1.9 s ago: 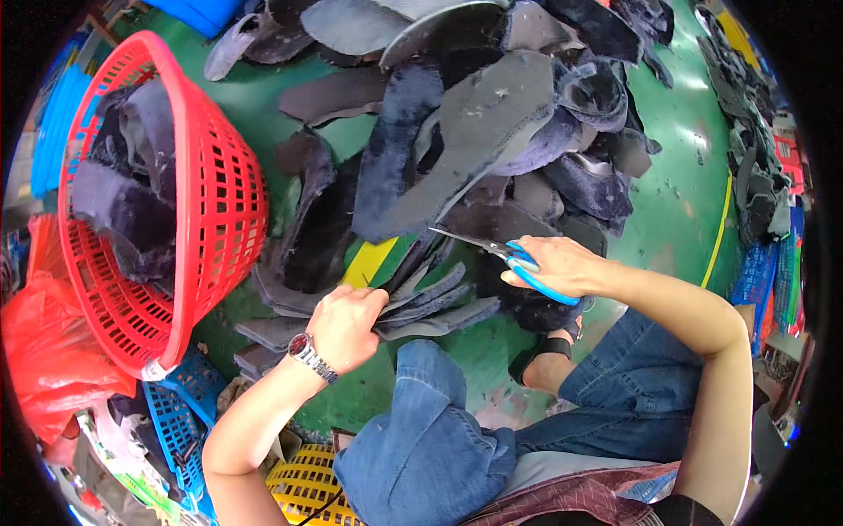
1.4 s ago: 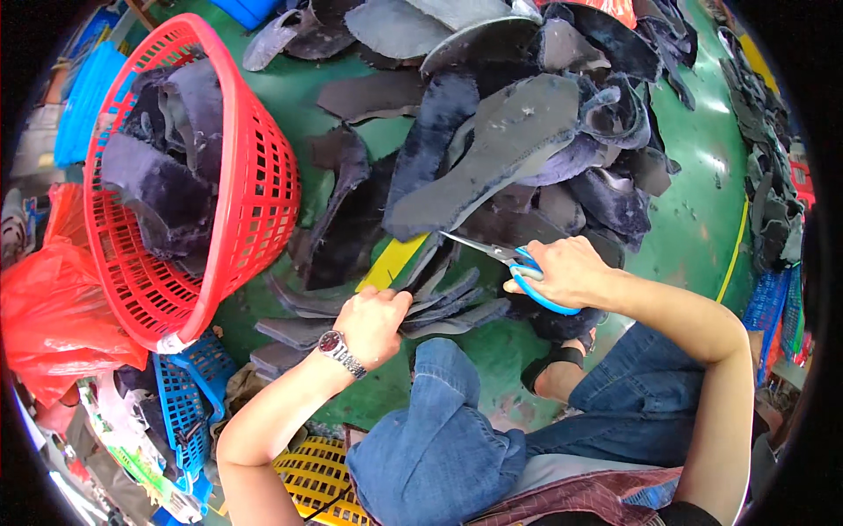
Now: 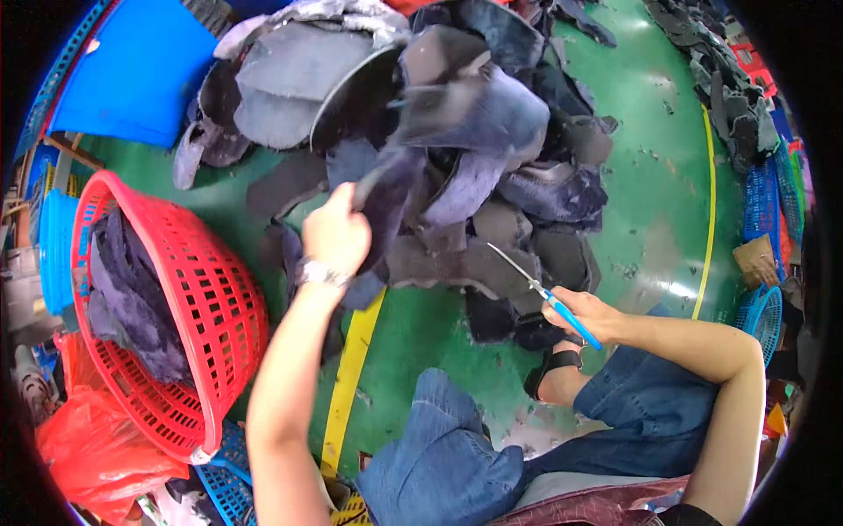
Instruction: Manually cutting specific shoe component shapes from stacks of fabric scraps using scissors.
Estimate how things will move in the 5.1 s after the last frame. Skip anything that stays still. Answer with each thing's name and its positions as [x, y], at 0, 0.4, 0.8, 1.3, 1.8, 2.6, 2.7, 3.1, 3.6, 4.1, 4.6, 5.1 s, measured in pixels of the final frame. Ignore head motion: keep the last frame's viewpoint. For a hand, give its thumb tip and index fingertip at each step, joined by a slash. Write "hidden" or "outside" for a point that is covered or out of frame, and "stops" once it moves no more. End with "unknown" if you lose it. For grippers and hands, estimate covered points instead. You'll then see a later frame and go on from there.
blue-handled scissors: [543, 292] [444, 346] [405, 335] [488, 287] [518, 285] [457, 329] [483, 308] [490, 281] [476, 280] [430, 306] [431, 257] [458, 310]
stack of dark fleece cutouts: [379, 210] [327, 347] [313, 375] [351, 289] [369, 344] [344, 397] [294, 338] [369, 229] [352, 329] [350, 383] [339, 204] [303, 354]
left hand: [347, 215]/[350, 194] [319, 353]/[307, 355] [332, 358]/[321, 355] [366, 257]/[359, 230] [373, 345]/[366, 336] [328, 407]/[323, 393] [291, 351]/[281, 335] [430, 202]/[395, 175] [353, 323]/[351, 297] [346, 390]/[340, 366] [383, 200]/[351, 169] [298, 362]/[290, 339]
right hand: [537, 320]/[551, 317] [443, 366]/[471, 362] [399, 355]/[445, 351] [477, 304]/[492, 314] [517, 308]/[523, 305] [461, 350]/[491, 325] [477, 328]/[506, 310] [478, 292]/[509, 296] [474, 308]/[490, 297] [434, 330]/[459, 298] [426, 275]/[458, 270] [455, 340]/[470, 326]

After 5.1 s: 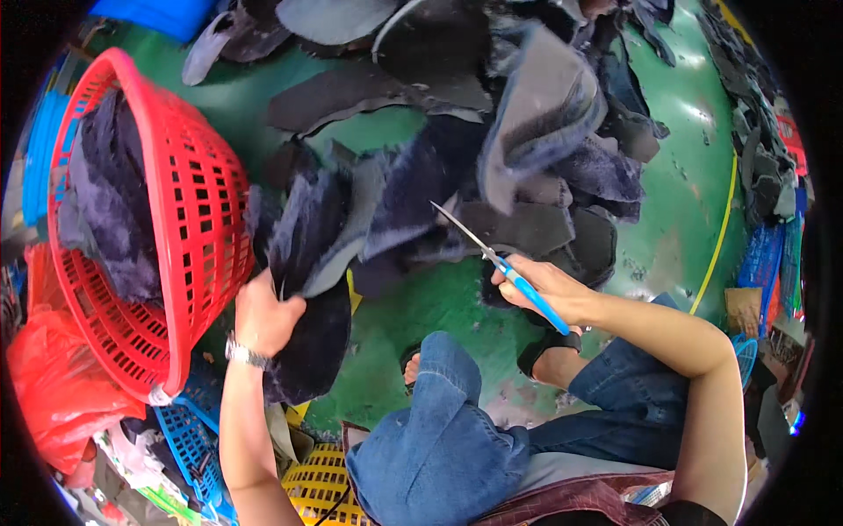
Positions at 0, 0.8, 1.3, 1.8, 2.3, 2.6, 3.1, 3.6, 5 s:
blue-handled scissors: [499, 263] [456, 304] [448, 324] [428, 312] [447, 311] [500, 266] [468, 159] [494, 148] [454, 238]
stack of dark fleece cutouts: [303, 283] [295, 313] [290, 322] [291, 321] [56, 268] [87, 233] [94, 265] stops
stack of dark fleece cutouts: hidden hidden hidden hidden hidden hidden [399, 223] [382, 210] [300, 362]
left hand: [298, 292]/[290, 262] [300, 344]/[275, 326] [289, 357]/[263, 340] [294, 370]/[270, 361] [20, 316]/[25, 310] [160, 176]/[149, 143] [376, 196]/[350, 174] [352, 233]/[368, 206] [255, 379]/[260, 364]
right hand: [495, 295]/[505, 284] [468, 324]/[478, 342] [450, 332]/[464, 362] [427, 317]/[444, 352] [446, 317]/[453, 348] [485, 306]/[502, 295] [488, 205]/[485, 160] [511, 181]/[512, 147] [465, 262]/[467, 233]

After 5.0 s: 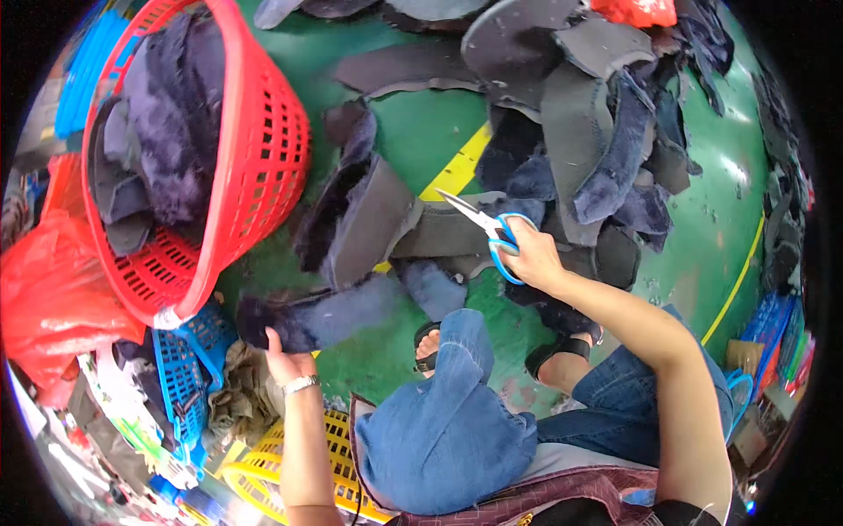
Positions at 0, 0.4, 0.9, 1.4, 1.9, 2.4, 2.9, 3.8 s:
blue-handled scissors: [491, 225] [600, 109] [589, 223] [445, 320] [383, 325] [382, 347] [378, 322] [417, 328]
stack of dark fleece cutouts: [316, 316] [446, 224] [443, 275] [348, 339] [314, 352] [290, 384] [288, 393] [346, 384]
left hand: [265, 326]/[271, 314] [381, 290]/[367, 276] [466, 254]/[452, 228] [346, 323]/[338, 313] [330, 338]/[325, 341] [303, 365]/[301, 371] [307, 380]/[304, 380] [367, 381]/[361, 378]
right hand: [498, 250]/[504, 223] [608, 115]/[602, 91] [584, 247]/[593, 223] [444, 337]/[467, 342] [374, 327]/[409, 354] [380, 334]/[406, 366] [373, 329]/[402, 351] [413, 342]/[439, 322]

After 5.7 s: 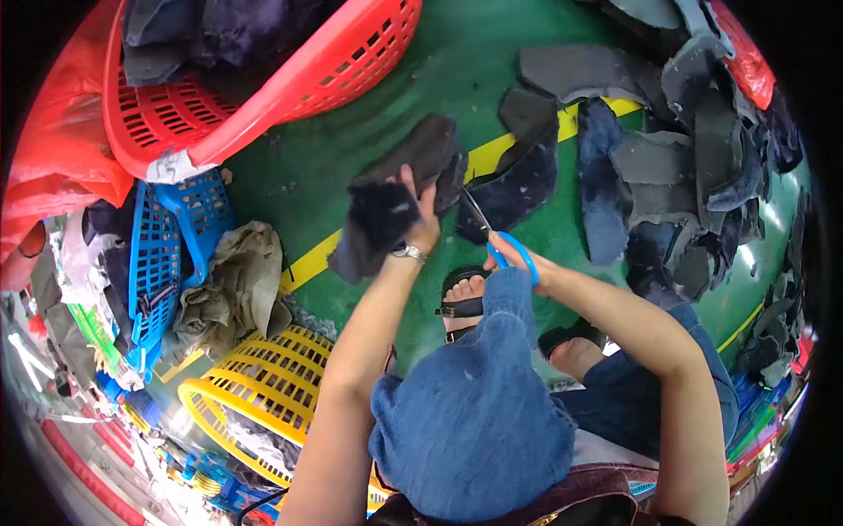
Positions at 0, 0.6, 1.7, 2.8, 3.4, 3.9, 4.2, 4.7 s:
blue-handled scissors: [491, 234] [466, 240] [536, 200] [642, 293] [546, 267] [584, 270] [604, 275] [590, 282]
stack of dark fleece cutouts: [393, 197] [399, 233] [427, 228] [520, 102] [421, 212] [428, 161] [542, 132] [442, 144]
left hand: [451, 214]/[450, 185] [400, 234]/[400, 201] [465, 226]/[470, 199] [577, 114]/[588, 101] [443, 218]/[439, 182] [470, 178]/[469, 126] [586, 170]/[609, 139] [482, 139]/[475, 101]
right hand: [502, 234]/[500, 268] [463, 246]/[468, 279] [541, 218]/[549, 216] [634, 292]/[637, 302] [548, 272]/[539, 299] [582, 275]/[574, 299] [599, 274]/[595, 300] [588, 297]/[585, 305]

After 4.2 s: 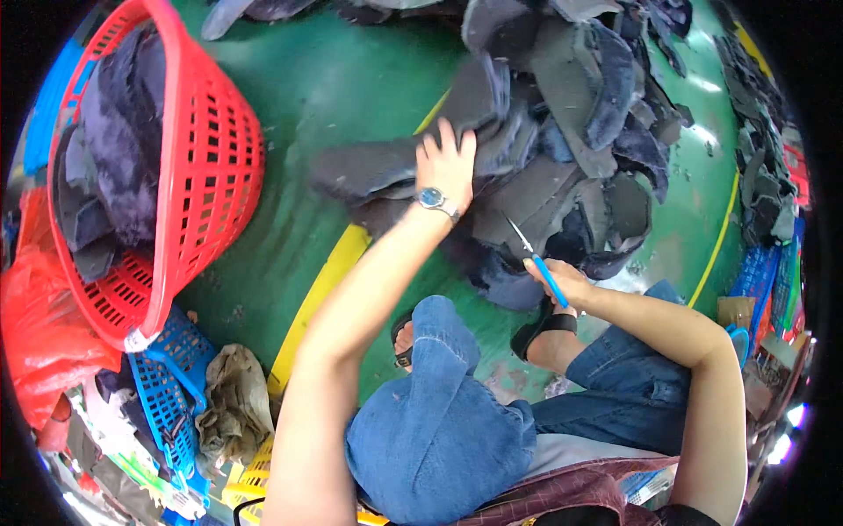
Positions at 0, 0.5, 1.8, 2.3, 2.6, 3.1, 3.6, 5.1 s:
blue-handled scissors: [535, 258] [515, 276] [405, 273] [409, 290] [457, 171] [591, 259] hidden [487, 277]
stack of dark fleece cutouts: [415, 158] [339, 216] [303, 334] [65, 193] [108, 158] stops
stack of dark fleece cutouts: hidden hidden [343, 206] [343, 206] [387, 187] [371, 175] [276, 252] [258, 365]
dark fleece offcut: hidden hidden hidden hidden [519, 216] [546, 258] hidden hidden
left hand: [456, 175]/[460, 133] [345, 207]/[327, 175] [281, 367]/[259, 315] unknown
right hand: [525, 262]/[541, 284] [513, 294]/[525, 298] [399, 275]/[404, 309] [402, 300]/[403, 325] [473, 208]/[479, 175] [629, 263]/[619, 249] unknown

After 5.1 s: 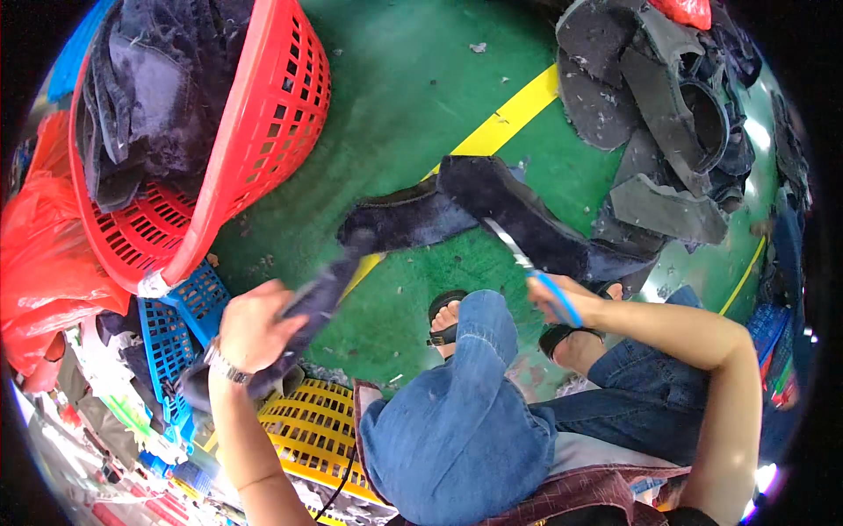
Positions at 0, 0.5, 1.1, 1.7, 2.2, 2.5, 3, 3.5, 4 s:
blue-handled scissors: [533, 272] [595, 231] [475, 255] [481, 265] [632, 254] [584, 278] [481, 263] [474, 275] [497, 251]
stack of dark fleece cutouts: [283, 335] [362, 233] [330, 265] [351, 263] [498, 224] [416, 236] [349, 271] [347, 296] [370, 298]
left hand: [306, 317]/[297, 301] [391, 234]/[391, 232] [369, 261]/[365, 262] [357, 271]/[381, 239] [519, 244]/[526, 225] [425, 248]/[433, 241] [357, 281]/[365, 274] [353, 298]/[380, 261] [385, 307]/[403, 288]
right hand: [525, 283]/[524, 299] [589, 252]/[604, 244] [480, 251]/[474, 291] [485, 264]/[480, 304] [628, 260]/[618, 284] [584, 288]/[583, 306] [481, 272]/[495, 299] [475, 286]/[499, 306] [503, 274]/[513, 281]

